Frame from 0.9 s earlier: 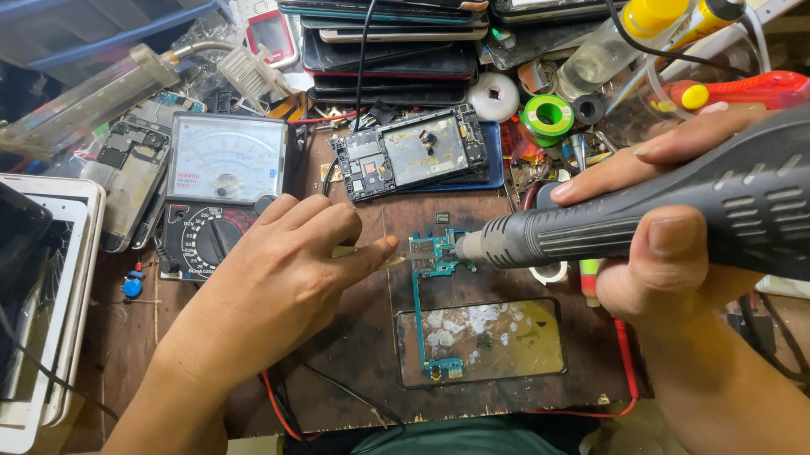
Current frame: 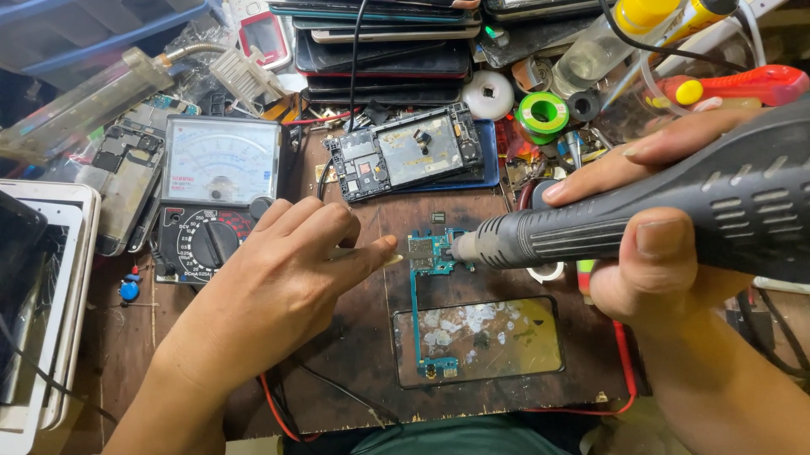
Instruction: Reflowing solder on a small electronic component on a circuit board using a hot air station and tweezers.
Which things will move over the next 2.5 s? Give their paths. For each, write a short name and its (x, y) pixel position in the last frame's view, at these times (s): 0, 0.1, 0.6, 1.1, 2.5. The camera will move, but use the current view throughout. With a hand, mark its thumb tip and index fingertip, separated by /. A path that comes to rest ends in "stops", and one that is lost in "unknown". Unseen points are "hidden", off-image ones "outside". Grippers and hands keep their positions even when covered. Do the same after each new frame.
right hand: (649, 218)/(573, 205) (651, 219)/(564, 202) (642, 208)/(592, 195) (649, 208)/(572, 205) (648, 203)/(574, 204)

